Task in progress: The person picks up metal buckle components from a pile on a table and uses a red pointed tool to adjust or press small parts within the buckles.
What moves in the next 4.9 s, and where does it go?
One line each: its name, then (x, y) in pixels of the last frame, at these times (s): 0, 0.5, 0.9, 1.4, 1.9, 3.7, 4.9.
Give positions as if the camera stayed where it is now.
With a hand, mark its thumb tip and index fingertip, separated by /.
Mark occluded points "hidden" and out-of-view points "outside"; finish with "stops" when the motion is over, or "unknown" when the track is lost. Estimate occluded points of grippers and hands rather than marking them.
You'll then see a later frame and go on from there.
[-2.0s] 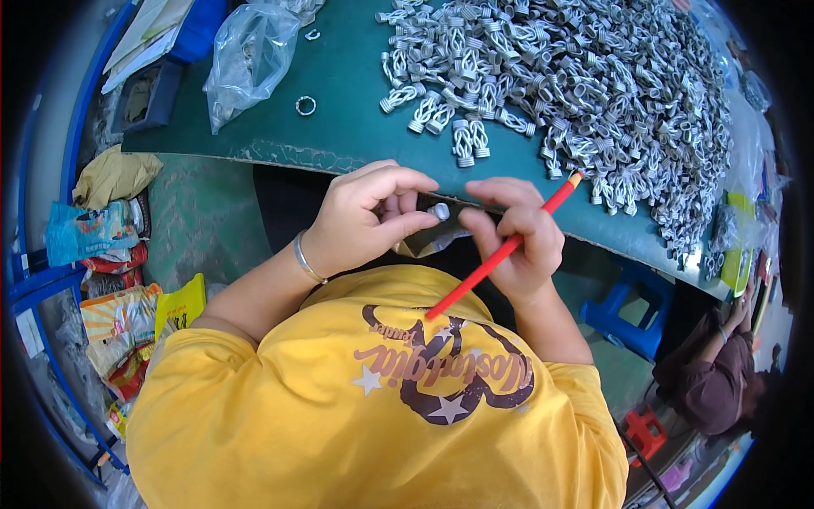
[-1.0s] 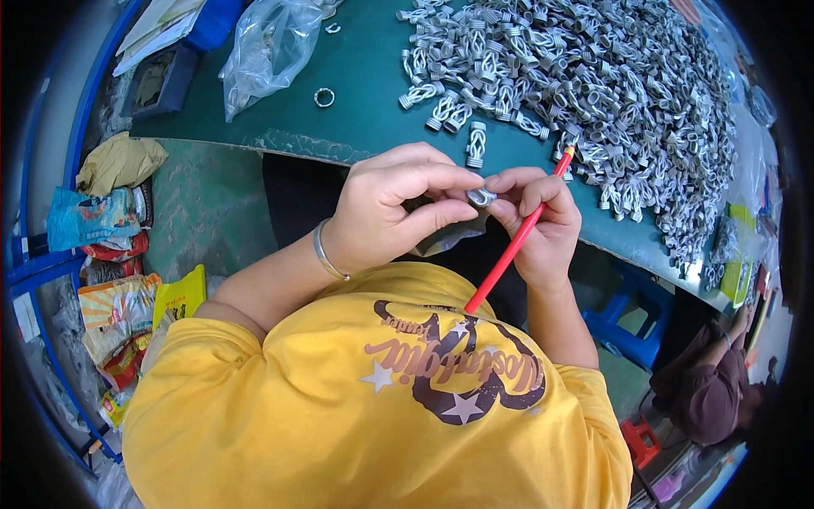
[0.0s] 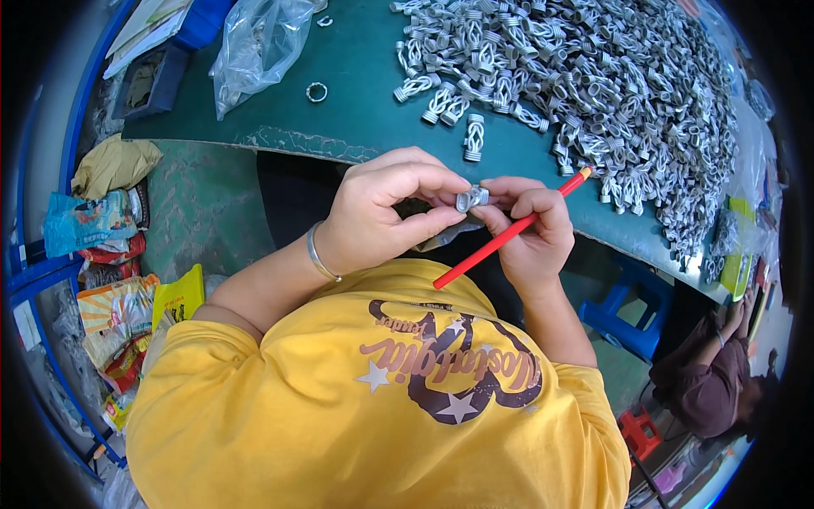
red pencil: (513, 229) (516, 240) (739, 204) (679, 198) (524, 171) (518, 230) (522, 226)
knotted metal buckle: (473, 137) (473, 137) (473, 137) (473, 137) hidden (455, 198) hidden
knotted metal buckle: hidden hidden hidden hidden hidden (479, 121) (478, 199)
left hand: (454, 211)/(462, 187) (449, 206)/(461, 186) (450, 156)/(451, 148) (467, 165)/(470, 135) (458, 151)/(458, 141) (434, 212)/(438, 185) (462, 211)/(464, 188)
right hand: (477, 205)/(514, 209) (476, 213)/(516, 218) (750, 182)/(751, 206) (689, 143)/(698, 163) (510, 142)/(527, 147) (488, 203)/(524, 208) (489, 202)/(523, 213)

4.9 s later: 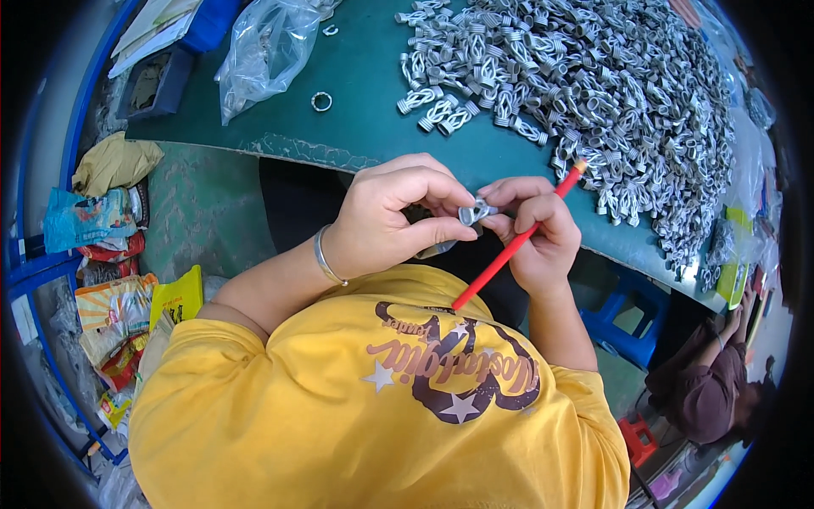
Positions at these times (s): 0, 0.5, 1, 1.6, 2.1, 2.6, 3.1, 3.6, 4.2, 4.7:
red pencil: (519, 237) (521, 253) (472, 146) (540, 233) (571, 243) (557, 182) (533, 183) (526, 217) (529, 236) (506, 225)
knotted metal buckle: (458, 118) (458, 118) (458, 124) (478, 192) (517, 198) (447, 221) hidden hidden hidden hidden
knotted metal buckle: (529, 131) (529, 131) (529, 131) (529, 131) (529, 131) (529, 131) (503, 148) (479, 181) (471, 193) hidden
left hand: (461, 222)/(463, 200) (442, 226)/(445, 204) (415, 178)/(415, 172) (453, 201)/(457, 177) (480, 205)/(486, 178) (427, 235)/(430, 211) (453, 197)/(462, 163) (459, 192)/(467, 164) (445, 204)/(460, 183) (429, 134)/(425, 112)
right hand: (487, 213)/(520, 224) (472, 235)/(525, 232) (451, 140)/(472, 130) (503, 187)/(532, 196) (521, 217)/(582, 210) (542, 160)/(559, 164) (519, 164)/(540, 163) (493, 187)/(525, 185) (466, 216)/(542, 213) (471, 197)/(508, 205)

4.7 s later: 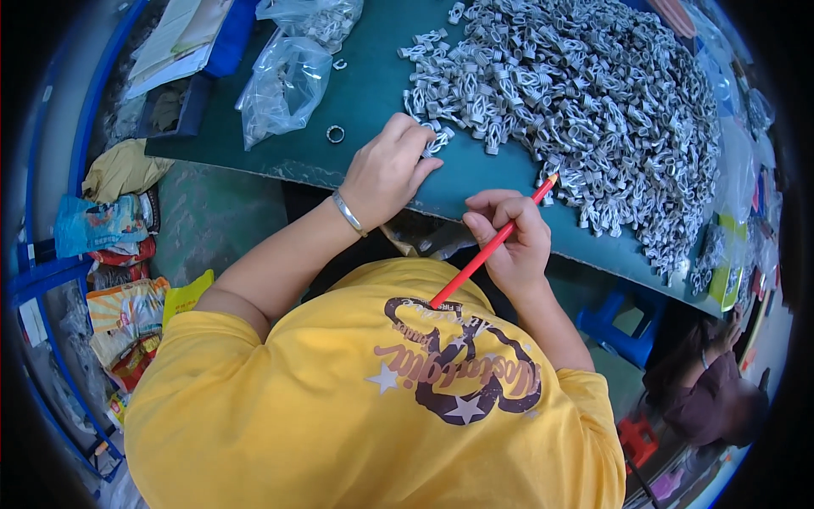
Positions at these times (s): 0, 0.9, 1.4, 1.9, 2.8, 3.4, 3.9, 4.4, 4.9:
red pencil: (495, 242) (506, 231) (502, 252) (502, 228) (506, 242) (492, 247) (484, 223) (531, 225) (523, 234)
knotted metal buckle: (438, 141) (469, 206) (456, 230) hidden hidden hidden hidden hidden hidden
knotted metal buckle: (421, 133) (421, 133) (421, 133) (427, 140) (459, 212) hidden hidden hidden hidden
left hand: (431, 161)/(428, 142) (449, 213)/(456, 191) (434, 241)/(439, 220) (412, 149)/(408, 133) (437, 218)/(442, 201) (418, 147)/(424, 129) (431, 166)/(437, 153) (436, 191)/(436, 183) (438, 194)/(436, 186)
right hand: (466, 218)/(497, 225) (474, 218)/(509, 213) (457, 242)/(505, 232) (478, 200)/(502, 208) (466, 225)/(512, 217) (466, 223)/(492, 229) (458, 206)/(486, 207) (504, 181)/(512, 160) (474, 196)/(484, 199)

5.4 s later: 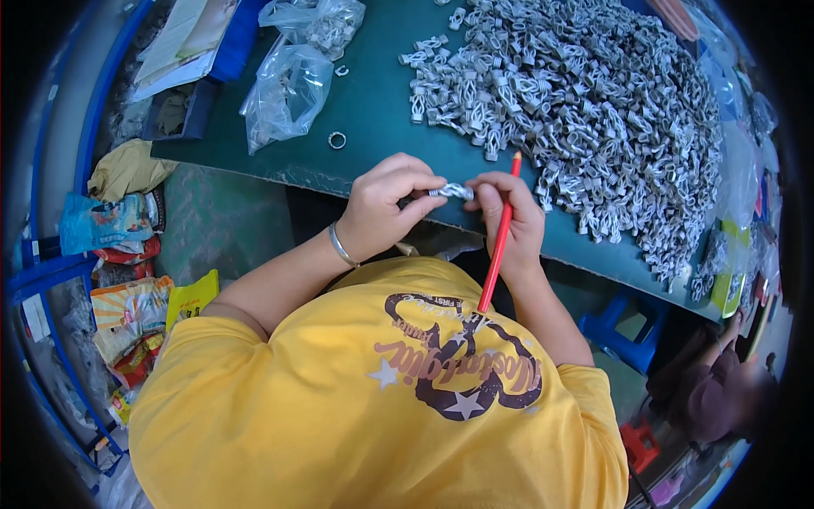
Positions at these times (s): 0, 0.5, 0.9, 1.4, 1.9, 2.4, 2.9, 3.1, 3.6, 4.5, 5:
red pencil: (501, 234) (525, 246) (523, 251) (542, 252) (532, 247) (521, 229) (520, 240) (515, 238) (501, 254) (510, 228) (505, 232)
knotted metal buckle: (452, 192) (471, 199) (446, 169) outside hidden hidden hidden hidden hidden hidden hidden
knotted metal buckle: hidden hidden hidden hidden hidden (471, 183) (469, 199) (473, 195) (452, 228) hidden hidden
knotted metal buckle: hidden hidden hidden hidden hidden (417, 123) (417, 123) (417, 123) (417, 123) (445, 171) (460, 193)
left hand: (436, 194)/(439, 182) (448, 208)/(452, 180) (427, 169)/(426, 147) outside (426, 91)/(418, 78) (446, 191)/(463, 169) (455, 207)/(462, 184) (454, 208)/(462, 186) (433, 238)/(439, 219) (415, 156)/(427, 154) (443, 203)/(451, 180)
right hand: (483, 189)/(481, 181) (476, 216)/(525, 201) (488, 210)/(525, 211) (526, 204)/(546, 213) (512, 200)/(530, 206) (494, 187)/(507, 178) (487, 206)/(508, 201) (483, 210)/(515, 204) (457, 240)/(499, 227) (488, 185)/(504, 187) (474, 207)/(509, 202)

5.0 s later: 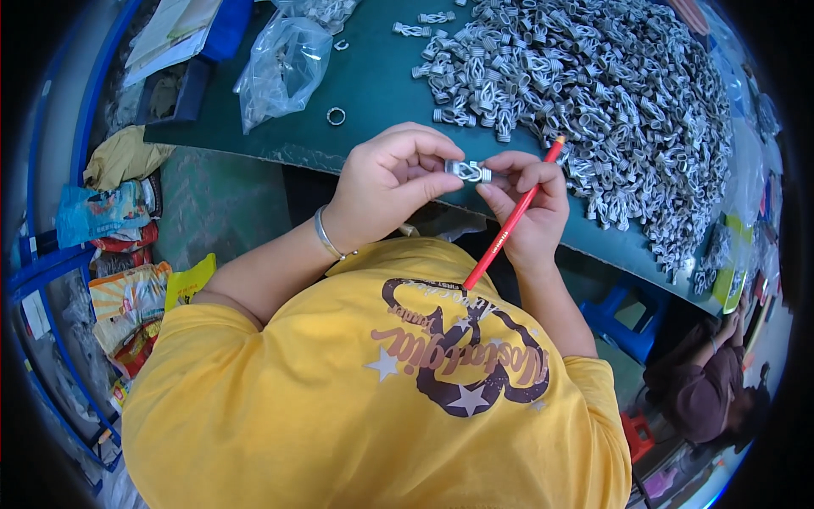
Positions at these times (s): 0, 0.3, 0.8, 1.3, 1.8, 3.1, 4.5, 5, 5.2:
red pencil: (514, 215) (511, 224) (520, 238) (517, 215) (512, 220) (506, 226) (512, 230) (500, 223) (507, 221)
knotted metal buckle: (454, 117) (454, 117) (454, 117) (457, 135) (474, 188) hidden hidden hidden hidden
knotted metal buckle: hidden hidden hidden hidden hidden (431, 94) (462, 196) hidden hidden
left hand: (449, 183)/(458, 158) (447, 190)/(454, 173) (430, 209)/(435, 193) (438, 141)/(438, 128) (456, 190)/(462, 166) (421, 102)/(413, 95) (441, 201)/(446, 184) (427, 196)/(431, 181) (418, 145)/(425, 127)
right hand: (481, 188)/(518, 183) (469, 203)/(515, 195) (484, 207)/(512, 208) (494, 177)/(514, 184) (482, 193)/(511, 191) (481, 196)/(508, 205) (464, 212)/(516, 204) (476, 192)/(499, 202) (486, 186)/(506, 198)

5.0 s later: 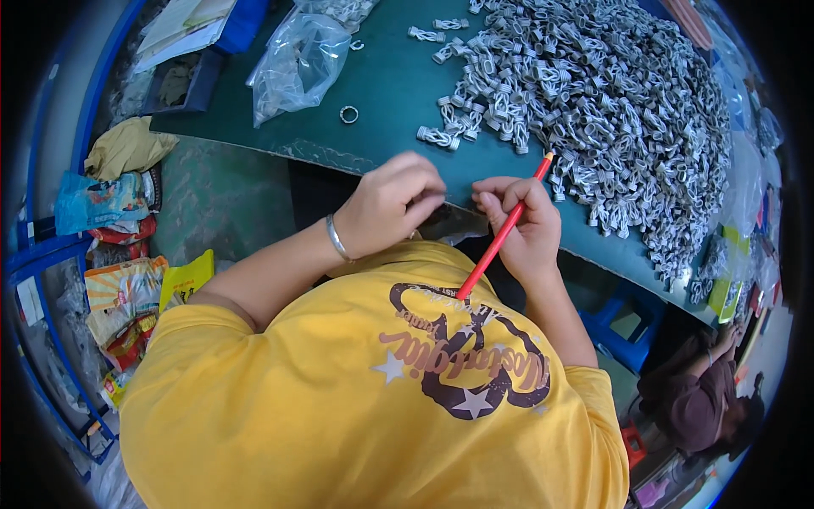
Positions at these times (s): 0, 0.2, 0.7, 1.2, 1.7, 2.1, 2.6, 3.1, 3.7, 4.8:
red pencil: (506, 227) (513, 225) (514, 225) (522, 237) (485, 234) (513, 222) (524, 211) (526, 221) (523, 232) (512, 217)
knotted metal buckle: (438, 137) (439, 138) (471, 182) (472, 202) hidden hidden hidden hidden hidden hidden
knotted metal buckle: hidden hidden (453, 132) (453, 132) (453, 132) (446, 135) (475, 171) (477, 179) (479, 193) hidden
knotted metal buckle: hidden hidden hidden hidden hidden (458, 143) (458, 143) (458, 143) (458, 143) (472, 184)
left hand: (436, 198)/(441, 183) (429, 147)/(438, 129) (450, 190)/(456, 168) (447, 204)/(454, 188) (442, 148)/(443, 128) (445, 155)/(438, 141) (444, 164)/(453, 154) (453, 189)/(465, 164) (454, 191)/(463, 178) (445, 174)/(455, 169)
right hand: (484, 196)/(506, 206) (494, 190)/(513, 203) (485, 194)/(512, 198) (473, 220)/(528, 215) (454, 213)/(486, 214) (490, 186)/(514, 202) (504, 168)/(520, 171) (487, 196)/(525, 200) (481, 205)/(522, 212) (499, 182)/(511, 179)

